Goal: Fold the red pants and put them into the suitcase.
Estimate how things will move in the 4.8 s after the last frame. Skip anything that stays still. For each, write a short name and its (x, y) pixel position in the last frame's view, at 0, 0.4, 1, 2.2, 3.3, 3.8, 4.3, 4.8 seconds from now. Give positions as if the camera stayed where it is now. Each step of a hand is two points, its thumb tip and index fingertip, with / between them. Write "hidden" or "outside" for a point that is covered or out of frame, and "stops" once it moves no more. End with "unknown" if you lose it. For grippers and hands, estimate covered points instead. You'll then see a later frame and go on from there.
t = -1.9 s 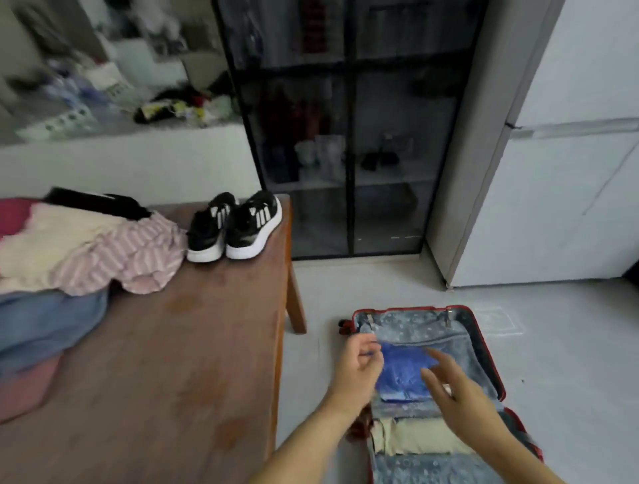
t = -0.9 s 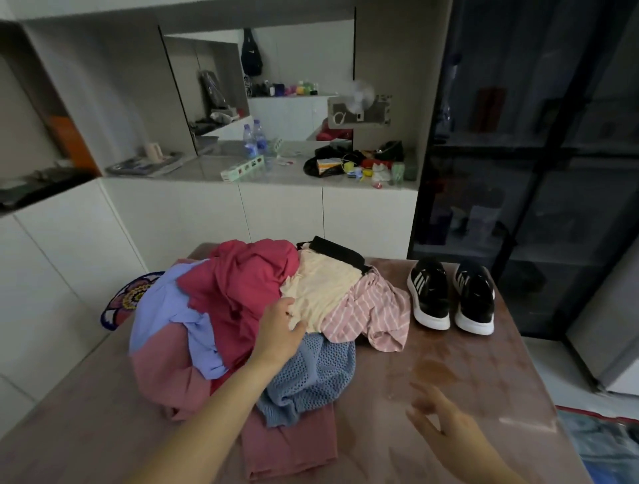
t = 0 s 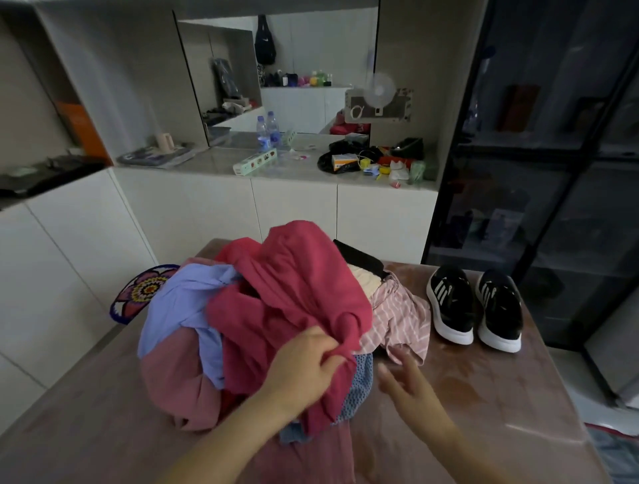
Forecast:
red pants: (295, 299) (331, 340) (356, 399) outside outside outside outside outside
left hand: (346, 354)/(333, 358) (325, 372)/(323, 355) (337, 341)/(303, 314) outside outside/(494, 456) outside/(555, 442) outside outside
right hand: (374, 365)/(381, 346) (430, 381)/(427, 366) outside/(468, 453) outside outside unknown

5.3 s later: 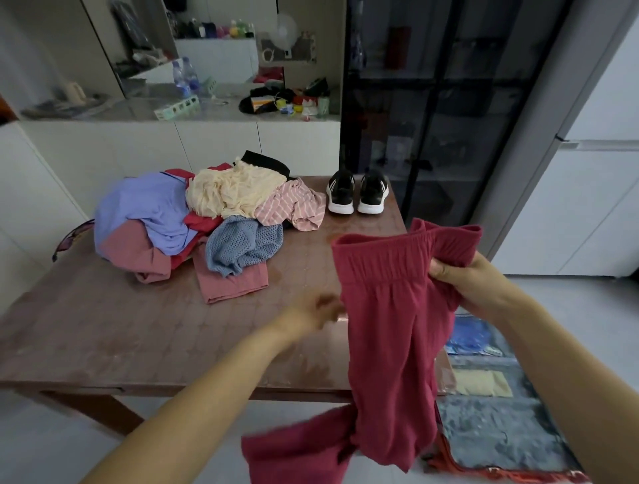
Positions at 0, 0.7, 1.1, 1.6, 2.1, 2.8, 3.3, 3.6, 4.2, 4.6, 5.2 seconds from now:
red pants: (394, 344) (388, 337) (362, 294) (366, 304) (370, 301) (373, 318) (398, 311) (413, 314) (423, 308) (453, 275) (461, 261)
left hand: (344, 305)/(345, 317) (338, 227)/(336, 210) (276, 181)/(278, 180) (252, 210)/(272, 187) (256, 139)/(252, 113) (386, 179)/(387, 160) (372, 261)/(366, 236) (374, 259)/(378, 254) (355, 251)/(362, 248) (393, 299)/(377, 262) (360, 356)/(362, 342)
right hand: (435, 276)/(413, 259) (446, 221)/(443, 218) (493, 202)/(502, 178) (542, 209)/(528, 192) (497, 137)/(513, 126) (398, 133)/(380, 162) (423, 135)/(412, 123) (440, 130)/(426, 117) (465, 110)/(452, 104) (504, 20)/(483, 16) outside

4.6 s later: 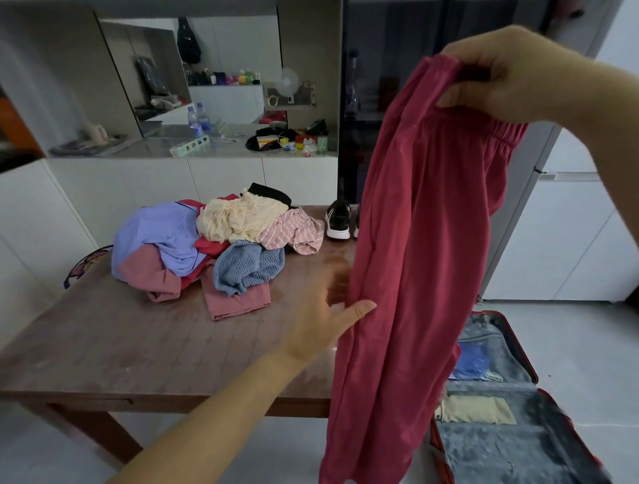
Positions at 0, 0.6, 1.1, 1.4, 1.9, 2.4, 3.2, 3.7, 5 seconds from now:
red pants: (419, 274) (427, 265) (339, 264) (257, 252) (302, 242) (334, 256) (343, 271) (326, 281) (301, 288)
left hand: (375, 298)/(362, 268) (353, 358)/(355, 345) (206, 301)/(203, 285) (100, 201)/(130, 203) (242, 219)/(261, 216) (277, 257)/(289, 249) (370, 280)/(369, 270) (327, 257)/(326, 264) (278, 264)/(283, 277)
right hand: (438, 94)/(425, 91) (476, 66)/(467, 51) (454, 106)/(451, 87) (407, 130)/(408, 119) (410, 138)/(417, 135) (409, 175)/(415, 172) (388, 211)/(393, 208) (322, 271)/(325, 262) (342, 267)/(333, 256)

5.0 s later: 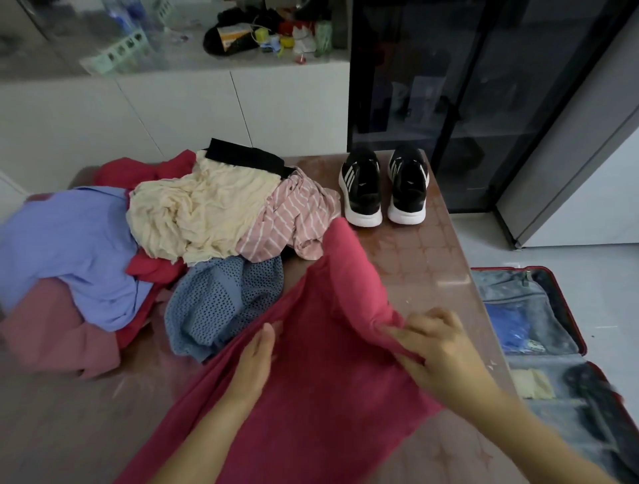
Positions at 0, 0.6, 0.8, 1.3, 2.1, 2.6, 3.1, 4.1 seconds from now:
red pants: (319, 374) (300, 415) (301, 418) (330, 388) (344, 376) (337, 397) (316, 413) (291, 424)
left hand: (273, 317)/(284, 318) (275, 337)/(267, 321) (267, 338)/(261, 322) (311, 279)/(303, 276) (246, 414)/(232, 386) (191, 483)/(191, 464) outside (99, 440)/(93, 483)
right hand: (397, 347)/(378, 320) (361, 373)/(400, 333) (370, 373)/(397, 356) (405, 347)/(426, 374) (357, 355)/(357, 329) (266, 420)/(231, 383) (200, 476)/(164, 438) (109, 479)/(128, 451)

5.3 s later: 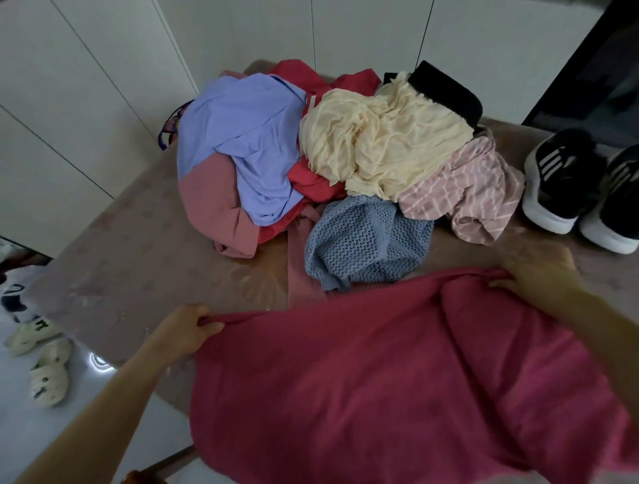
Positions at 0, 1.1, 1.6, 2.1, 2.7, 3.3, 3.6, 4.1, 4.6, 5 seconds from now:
red pants: (409, 379) (408, 356) (399, 352) (416, 351) (443, 358) (418, 365) (384, 362) (363, 386) (386, 388) (477, 404)
left hand: (218, 325)/(204, 334) (236, 283)/(225, 290) (384, 327)/(386, 287) (498, 358)/(500, 303) (548, 363)/(525, 306) (451, 274)/(427, 249) (366, 297)/(355, 271) (436, 348)/(442, 301) (434, 365)/(429, 307) (483, 393)/(501, 342)
right hand: (486, 283)/(505, 267) (257, 457)/(271, 398) (561, 372)/(614, 344) (578, 365)/(628, 383) outside (451, 423)/(428, 416) (395, 449)/(384, 436) (426, 408)/(434, 373) (489, 379)/(506, 380) (631, 393)/(634, 390)

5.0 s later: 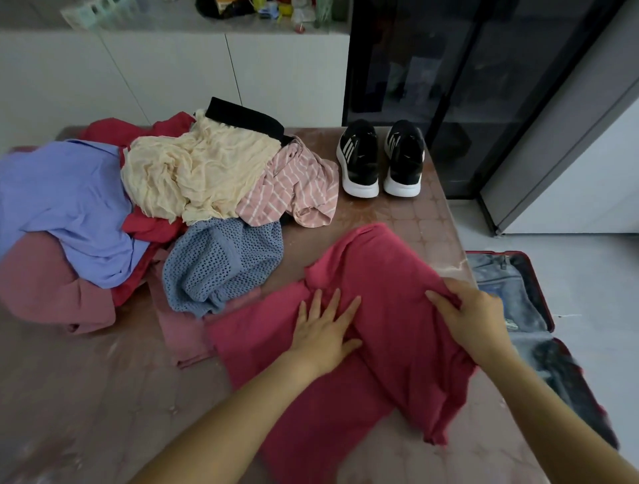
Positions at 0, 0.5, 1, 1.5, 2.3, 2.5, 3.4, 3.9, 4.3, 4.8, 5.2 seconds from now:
red pants: (354, 349) (314, 360) (312, 389) (314, 392) (348, 362) (352, 362) (320, 354) (326, 393) (323, 380) (322, 380) (310, 382)
left hand: (360, 339)/(358, 293) (256, 273)/(252, 265) (280, 317)/(271, 286) (310, 265)/(300, 274) (361, 411)/(350, 363) (349, 387)/(351, 349) (320, 433)/(318, 359) (276, 445)/(298, 412) (243, 367)/(244, 342) (305, 389)/(295, 355) (269, 386)/(222, 344)
right hand: (428, 287)/(433, 284) (307, 440)/(294, 409) (302, 423)/(306, 379) (349, 371)/(365, 331) (400, 362)/(417, 375) (395, 384)/(409, 401) (408, 433)/(371, 349) (416, 412)/(408, 401) (390, 339)/(390, 314) (345, 362)/(355, 339) (365, 361)/(408, 322)

